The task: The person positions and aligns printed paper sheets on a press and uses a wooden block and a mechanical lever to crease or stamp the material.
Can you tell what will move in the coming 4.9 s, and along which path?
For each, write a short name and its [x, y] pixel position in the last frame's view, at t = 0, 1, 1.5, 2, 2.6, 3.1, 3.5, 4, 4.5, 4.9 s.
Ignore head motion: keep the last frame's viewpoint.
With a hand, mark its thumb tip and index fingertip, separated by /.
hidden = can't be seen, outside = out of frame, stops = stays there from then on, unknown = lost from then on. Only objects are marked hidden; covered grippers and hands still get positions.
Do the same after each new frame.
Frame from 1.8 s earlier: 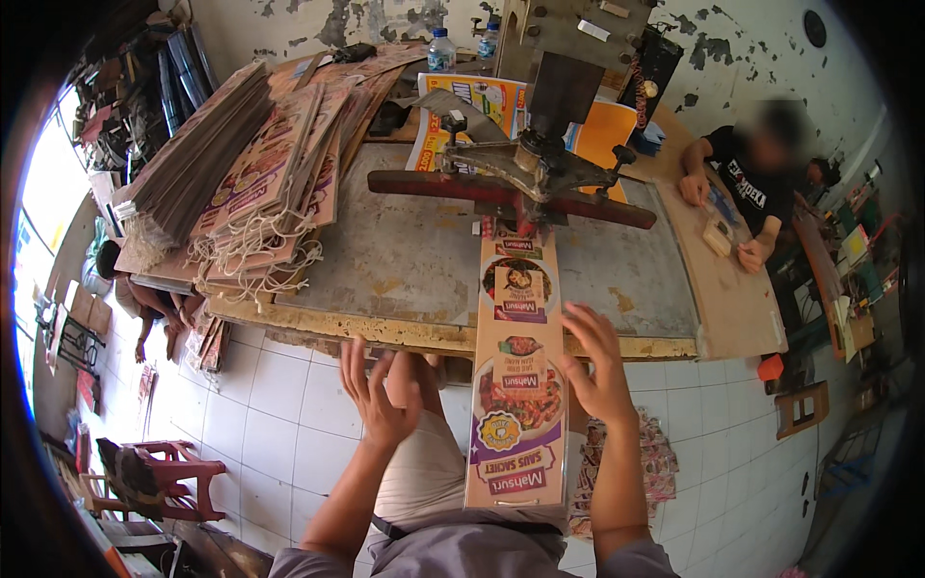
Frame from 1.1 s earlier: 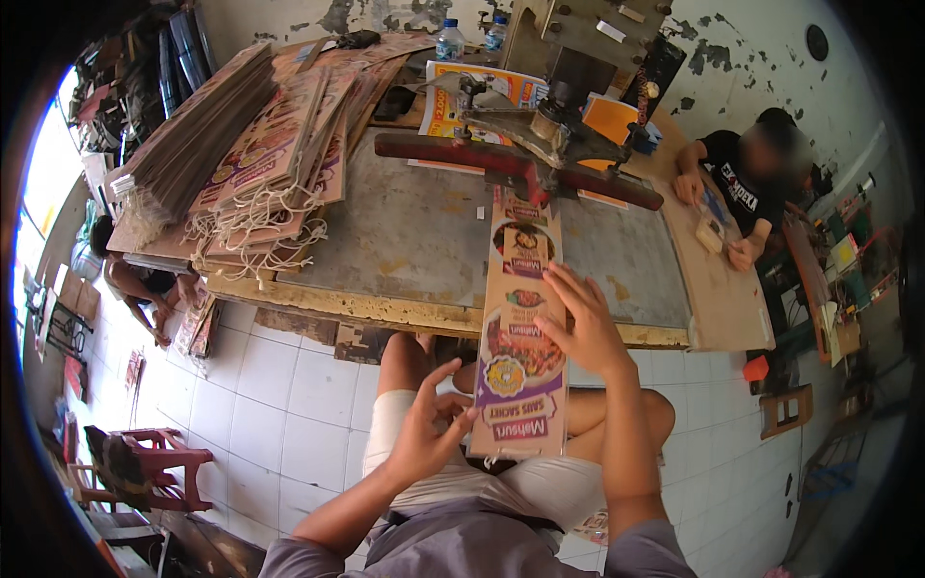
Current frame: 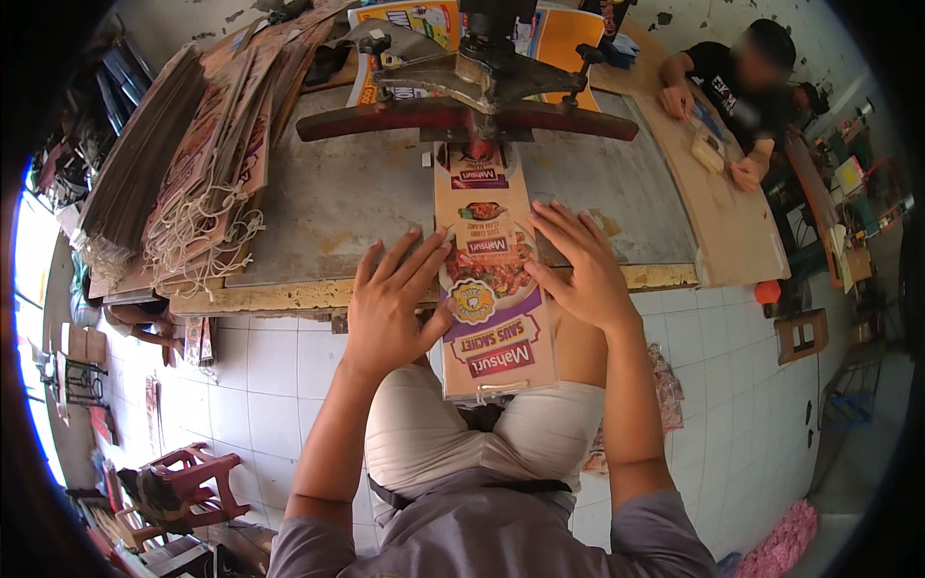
long printed Mahsuri hanger strip: [488, 257] [489, 255] [489, 254] [488, 255] [489, 255] [490, 255] [491, 256] [491, 255] [491, 279] [491, 261]
small wooden block: [708, 153] [708, 153] [708, 153] [708, 153] [708, 153] [708, 151] [705, 152] [655, 223] [478, 209] [476, 176]

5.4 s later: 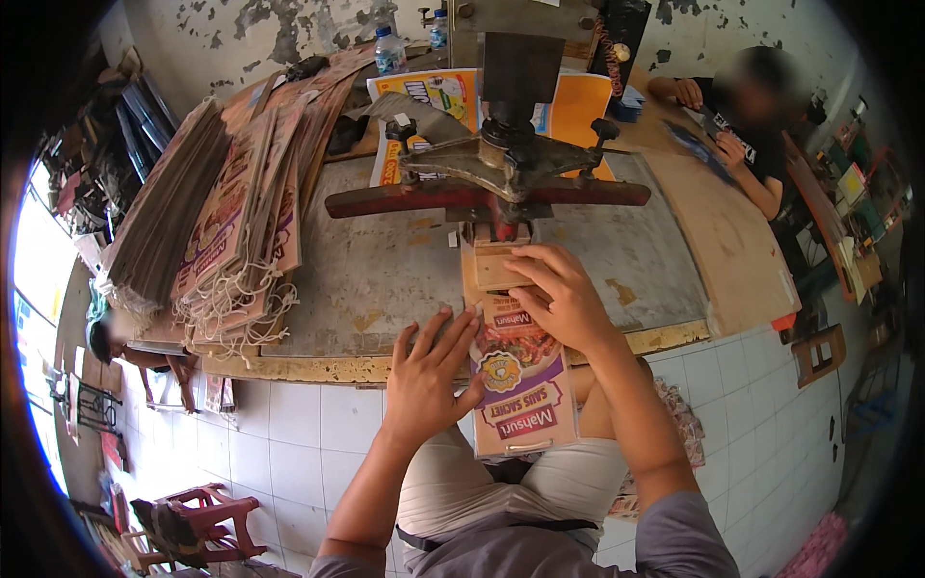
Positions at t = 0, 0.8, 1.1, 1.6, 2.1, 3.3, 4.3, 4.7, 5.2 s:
small wooden block: [500, 267] [498, 265] [501, 265] [622, 324] [724, 198] stops
left hand: [479, 373]/[472, 323] [479, 375]/[471, 324] [473, 374]/[470, 323] [424, 446]/[417, 422] [433, 421]/[418, 395] [391, 405]/[415, 408] [337, 394]/[318, 387] [353, 400]/[304, 381] [376, 371]/[342, 365]
right hand: [516, 293]/[512, 265] [518, 287]/[514, 262] [515, 287]/[517, 259] [641, 365]/[646, 334] [719, 212]/[723, 198] [692, 307]/[691, 288] [694, 316]/[690, 295] [686, 340]/[686, 309] [682, 347]/[687, 314]

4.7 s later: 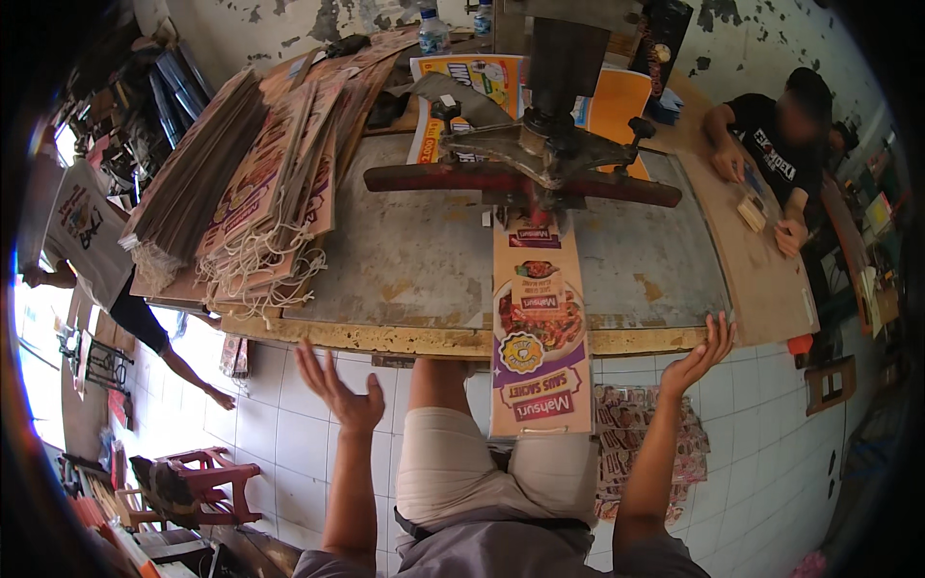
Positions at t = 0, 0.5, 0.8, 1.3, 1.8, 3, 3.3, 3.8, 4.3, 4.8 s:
left hand: [371, 370]/[324, 346] [398, 344]/[364, 334] [396, 344]/[364, 335] [399, 344]/[365, 334] [402, 344]/[365, 335] [399, 349]/[373, 327] [372, 339]/[357, 306] [454, 43]/[459, 45] [512, 121]/[510, 131] [512, 132]/[514, 141]
right hand: [707, 347]/[710, 316] [702, 352]/[710, 321] [701, 352]/[710, 321] [702, 351]/[710, 322] [703, 350]/[711, 321] [543, 441]/[561, 379] [541, 441]/[555, 382] [534, 444]/[555, 383] [536, 456]/[556, 394] [544, 459]/[561, 398]

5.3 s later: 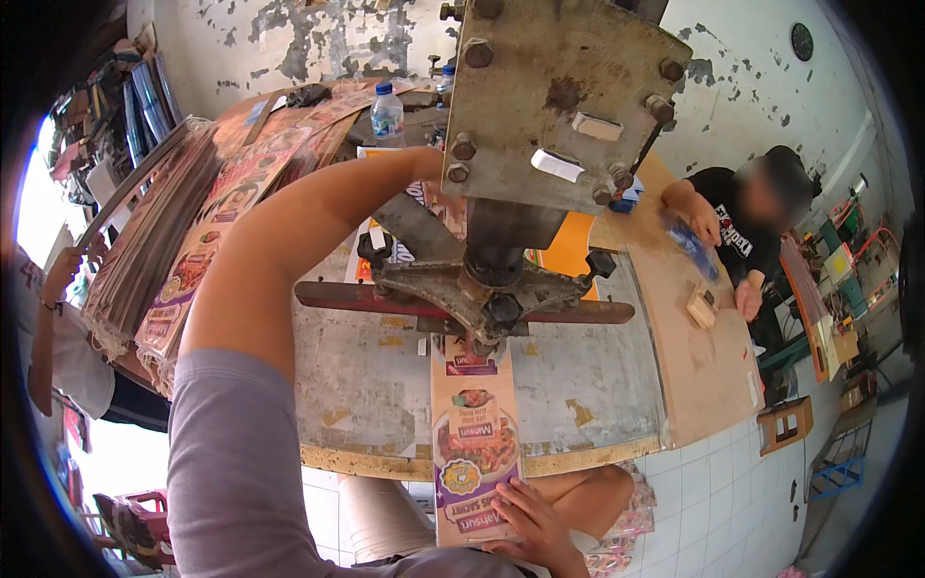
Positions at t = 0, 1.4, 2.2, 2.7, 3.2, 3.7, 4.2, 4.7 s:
long printed Mahsuri hanger strip: [476, 436] [472, 386] [472, 384] [473, 384] [473, 389] stops
left hand: [452, 212]/[463, 197] [444, 152]/[460, 131] [447, 425]/[436, 376] stops
right hand: [480, 548]/[494, 502] [473, 472]/[489, 424] [487, 462]/[492, 416] [492, 444]/[504, 392] [498, 445]/[501, 395] [492, 446]/[502, 394] stops

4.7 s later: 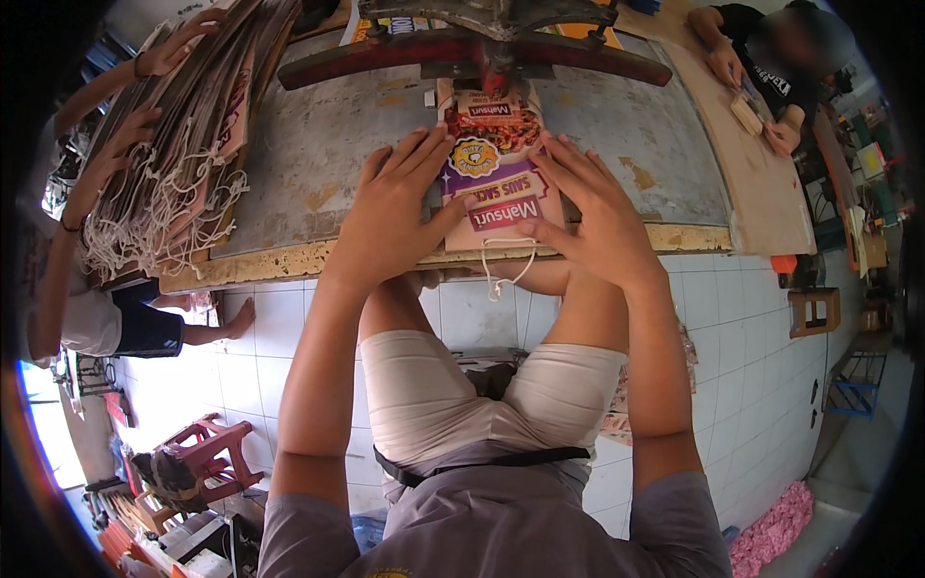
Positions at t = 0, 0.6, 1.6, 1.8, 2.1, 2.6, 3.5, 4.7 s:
long printed Mahsuri hanger strip: [494, 156] [495, 159] [504, 159] [497, 161] [496, 159] [492, 163] [496, 153] [493, 186]
small wooden block: [746, 114] [746, 114] [746, 114] [746, 114] [747, 115] [740, 114] [589, 200] [491, 134]
left hand: [463, 201]/[447, 137] [462, 202]/[445, 139] [482, 270]/[491, 216] [516, 278]/[521, 229] [517, 266]/[529, 224] [519, 258]/[532, 225] [523, 258]/[541, 220] [524, 256]/[540, 223]
right hand: [525, 225]/[535, 151] [523, 230]/[534, 152] [695, 146]/[709, 126] [732, 134]/[752, 119] [727, 132]/[748, 115] [730, 126]/[744, 109] [615, 266]/[603, 218] [504, 165]/[489, 127]

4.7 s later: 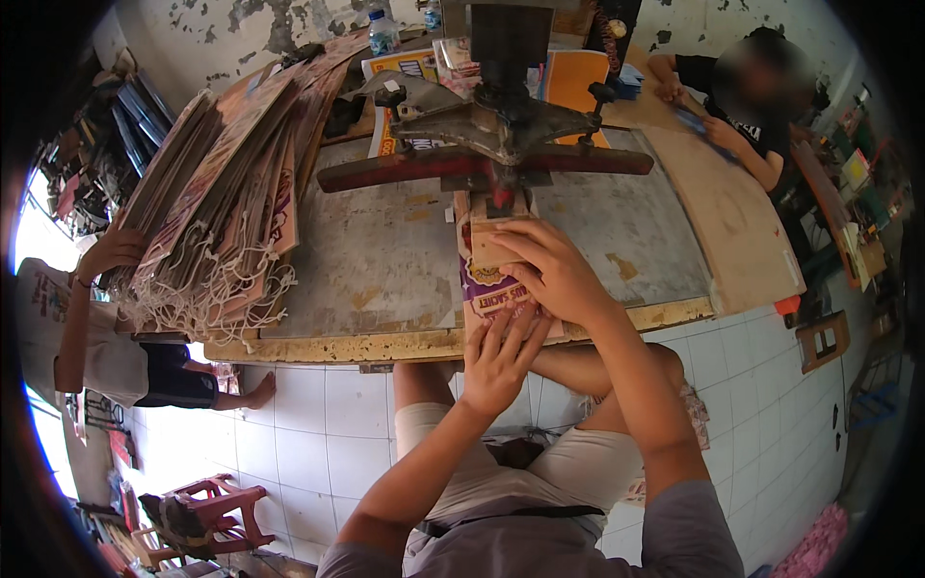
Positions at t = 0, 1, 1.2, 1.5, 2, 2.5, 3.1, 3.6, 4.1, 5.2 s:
long printed Mahsuri hanger strip: [502, 286] [499, 278] [499, 277] [500, 278] [503, 274] [503, 275] [506, 277] [504, 277] [503, 277] [485, 252]
small wooden block: [499, 246] [497, 239] [497, 239] [498, 240] [501, 240] [501, 240] [501, 240] [501, 240] [501, 240] [520, 285]
left hand: [530, 344]/[542, 315] [529, 346]/[546, 317] [530, 347]/[546, 317] [529, 347]/[546, 319] [547, 362]/[545, 319] [450, 259]/[452, 221] [461, 259]/[461, 221] [457, 259]/[456, 219] [455, 260]/[455, 219] [486, 385]/[489, 337]
right hand: [510, 270]/[497, 239] [521, 265]/[514, 242] [521, 265]/[514, 242] [522, 264]/[516, 241] [541, 243]/[540, 208] [535, 249]/[532, 214] [541, 252]/[535, 217] [537, 250]/[533, 215] [535, 251]/[531, 215] [537, 341]/[543, 288]

